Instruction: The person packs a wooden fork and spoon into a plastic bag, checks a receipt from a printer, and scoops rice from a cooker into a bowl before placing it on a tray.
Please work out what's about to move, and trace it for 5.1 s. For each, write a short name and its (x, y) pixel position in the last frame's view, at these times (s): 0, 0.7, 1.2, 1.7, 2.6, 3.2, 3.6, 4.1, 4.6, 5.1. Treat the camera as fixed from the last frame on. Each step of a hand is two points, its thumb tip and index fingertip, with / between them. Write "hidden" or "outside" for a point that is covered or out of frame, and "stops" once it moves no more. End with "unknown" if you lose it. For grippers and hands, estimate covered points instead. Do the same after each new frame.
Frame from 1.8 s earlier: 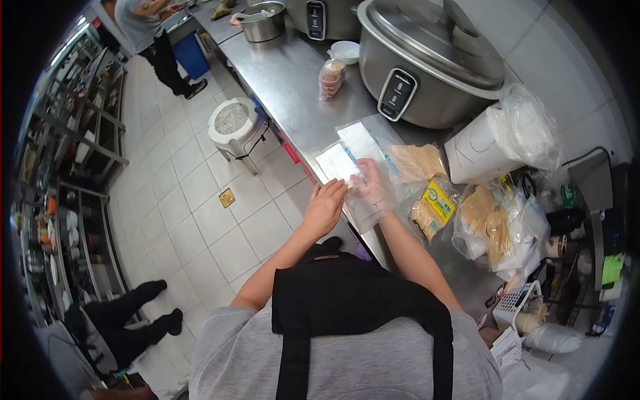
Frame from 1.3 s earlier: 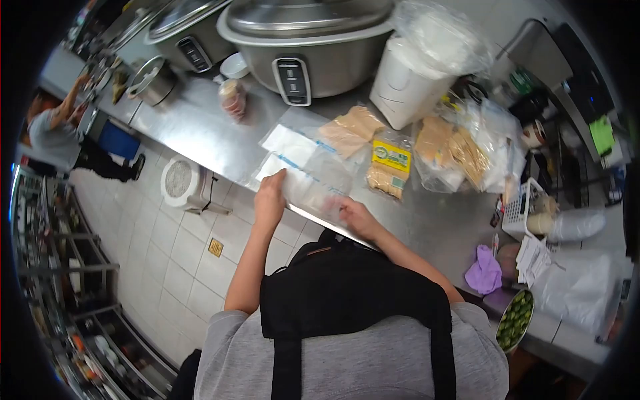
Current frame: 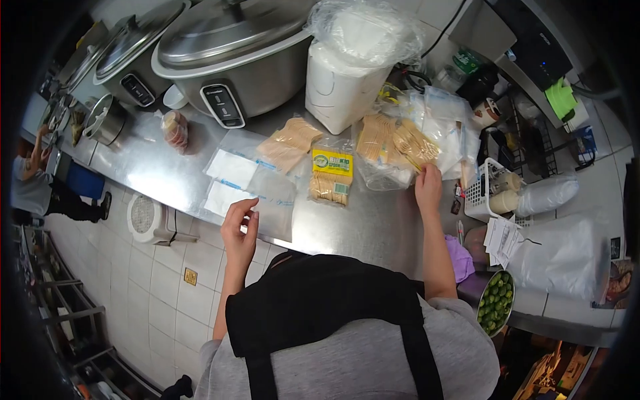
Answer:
wooden fork: (417, 160) (289, 208) (189, 299) (199, 266) (200, 295) (192, 323) (180, 358) (188, 340) (194, 330) (198, 336)
left hand: (255, 211)/(256, 200) (291, 223)/(303, 212) (184, 301)/(193, 284) (195, 266)/(210, 249) (199, 296)/(199, 286) (181, 318)/(189, 312) (167, 352)/(171, 346) (176, 336)/(189, 332) (184, 325)/(188, 315) (188, 331)/(183, 311)
right hand: (421, 171)/(425, 168) (301, 233)/(306, 229) (382, 144)/(385, 141) (376, 156)/(377, 146) (380, 150)/(384, 138) (381, 141)/(387, 142) (387, 133)/(392, 133) (386, 135)/(393, 136) (388, 166)/(393, 159) (398, 114)/(402, 111)

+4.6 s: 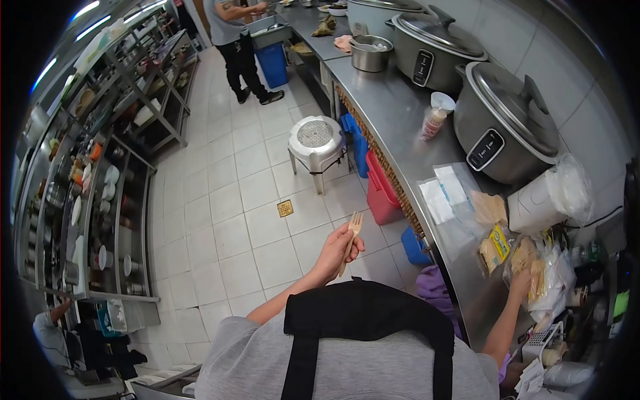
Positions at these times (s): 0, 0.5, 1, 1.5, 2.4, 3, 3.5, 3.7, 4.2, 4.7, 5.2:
wooden fork: (350, 241) (348, 248) (301, 238) (368, 224) (459, 223) (461, 209) (458, 226) (450, 229) (450, 228) (450, 228) (468, 230)
wooden fork: hidden hidden hidden (523, 218) (459, 231) (485, 209) (520, 227) (541, 279) (511, 275) (529, 255) hidden
left hand: (350, 230)/(362, 228) (353, 236)/(360, 221) (306, 225)/(311, 209) (374, 202)/(376, 192) (474, 212)/(471, 211) (461, 179)/(468, 180) (465, 196)/(469, 196) (459, 203)/(460, 201) (487, 224)/(490, 223) (463, 217)/(466, 216) (480, 235)/(483, 232)
right hand: (519, 274)/(524, 273) (548, 249)/(550, 249) (564, 247)/(565, 248) (527, 221)/(528, 213) (460, 249)/(458, 244) (479, 235)/(478, 230) (513, 240)/(513, 238) (538, 290)/(538, 289) (508, 279)/(507, 280) (527, 261)/(530, 259) (491, 262)/(493, 257)

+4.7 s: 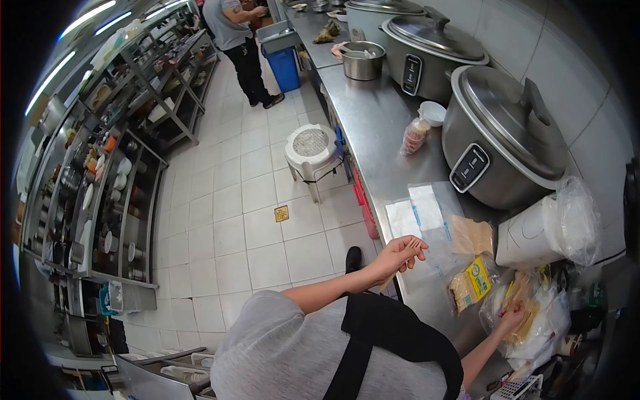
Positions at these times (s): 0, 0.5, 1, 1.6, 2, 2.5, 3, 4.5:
wooden fork: (402, 260) (425, 265) (414, 275) (419, 282) (419, 283) (431, 284) (423, 280) (422, 252)
wooden spoon: hidden hidden hidden hidden hidden (527, 327) (526, 311) (418, 257)
left hand: (420, 250)/(425, 248) (439, 272)/(445, 269) (427, 280)/(433, 279) (432, 287)/(425, 294) (431, 291)/(429, 294) (441, 293)/(440, 295) (434, 287)/(433, 290) (414, 217)/(416, 200)
right hand: (514, 301)/(518, 299) (460, 302)/(463, 296) (485, 299)/(488, 297) (460, 281)/(469, 274) (499, 303)/(510, 300) (521, 338)/(527, 335) (522, 325)/(522, 329) (428, 292)/(428, 284)

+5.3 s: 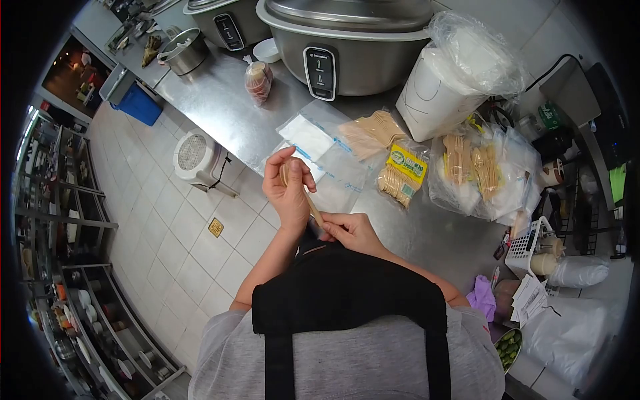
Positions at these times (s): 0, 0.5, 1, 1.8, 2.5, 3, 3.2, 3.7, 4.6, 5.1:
clear plastic bag with white napkin: (324, 190) (324, 190) (319, 183) (332, 171) (352, 168) (361, 159) (347, 152) (314, 151) (308, 145) (304, 146)
wooden fork: (304, 198) (391, 207) (349, 186) (328, 183) (340, 190) (348, 185) (343, 181) (317, 182) (314, 178) (326, 135)
wooden spoon: (304, 198) (390, 205) (347, 184) (326, 182) (340, 190) (348, 185) (343, 181) (317, 182) (314, 178) (326, 135)
left hand: (293, 159)/(295, 150) (292, 152)/(295, 143) (351, 211)/(357, 195) (342, 150)/(345, 145) (318, 153)/(319, 141) (302, 145)/(311, 143) (296, 148)/(304, 148) (270, 155)/(280, 155) (260, 158)/(268, 154) (260, 169)/(262, 164)
right hand: (326, 223)/(316, 213) (406, 228)/(398, 228) (367, 204)/(361, 209) (357, 195)/(360, 197) (384, 136)/(383, 130) (467, 119)/(466, 117) (425, 133)/(430, 109) (395, 132)/(397, 124) (386, 124)/(387, 111) (366, 128)/(367, 127)

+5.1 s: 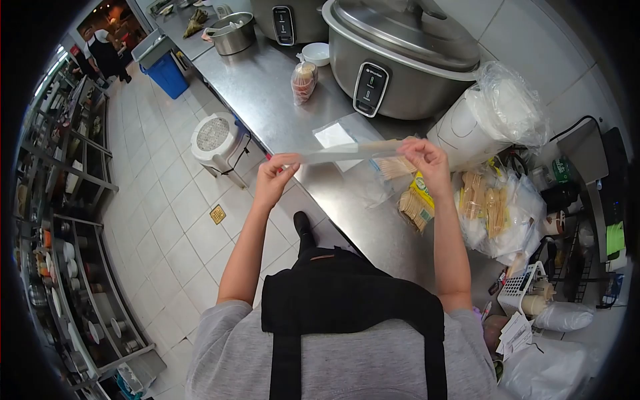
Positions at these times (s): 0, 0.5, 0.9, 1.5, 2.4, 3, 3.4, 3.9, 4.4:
clear plastic bag with white napkin: (348, 153) (349, 178) (348, 177) (358, 167) (340, 180) (335, 166) (332, 152) (341, 203) (350, 205)
wooden fork: (370, 148) (371, 162) hidden hidden (347, 193) (347, 192) hidden hidden hidden
wooden spoon: (370, 148) (371, 162) hidden hidden (346, 195) (346, 195) hidden hidden hidden
left hand: (297, 165)/(300, 161) (301, 189)/(302, 195) (297, 184)/(297, 184) (342, 174)/(356, 158) (322, 196)/(334, 196) (331, 179)/(338, 173) (329, 158)/(331, 146) (331, 213)/(334, 222) (346, 203)/(357, 205)
right hand: (408, 150)/(408, 149) (397, 161)/(399, 166) (392, 155)/(397, 159) (365, 166)/(369, 160) (390, 143)/(377, 141) (348, 139)/(346, 135) (353, 155)/(354, 149) (359, 215)/(358, 218) (367, 211)/(366, 218)

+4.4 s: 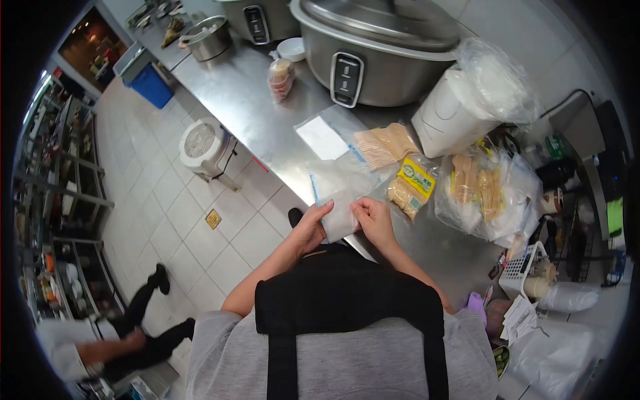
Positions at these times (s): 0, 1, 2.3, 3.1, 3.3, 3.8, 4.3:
clear plastic bag with white napkin: (334, 200) (330, 188) (351, 191) (353, 197) (343, 192) (531, 199) (521, 189)
left hand: (329, 198)/(342, 199) (326, 183)/(344, 184) (343, 182)/(356, 188) (336, 188)/(348, 192) (333, 188)/(343, 186) (333, 184)/(337, 172) (399, 186)/(409, 177)

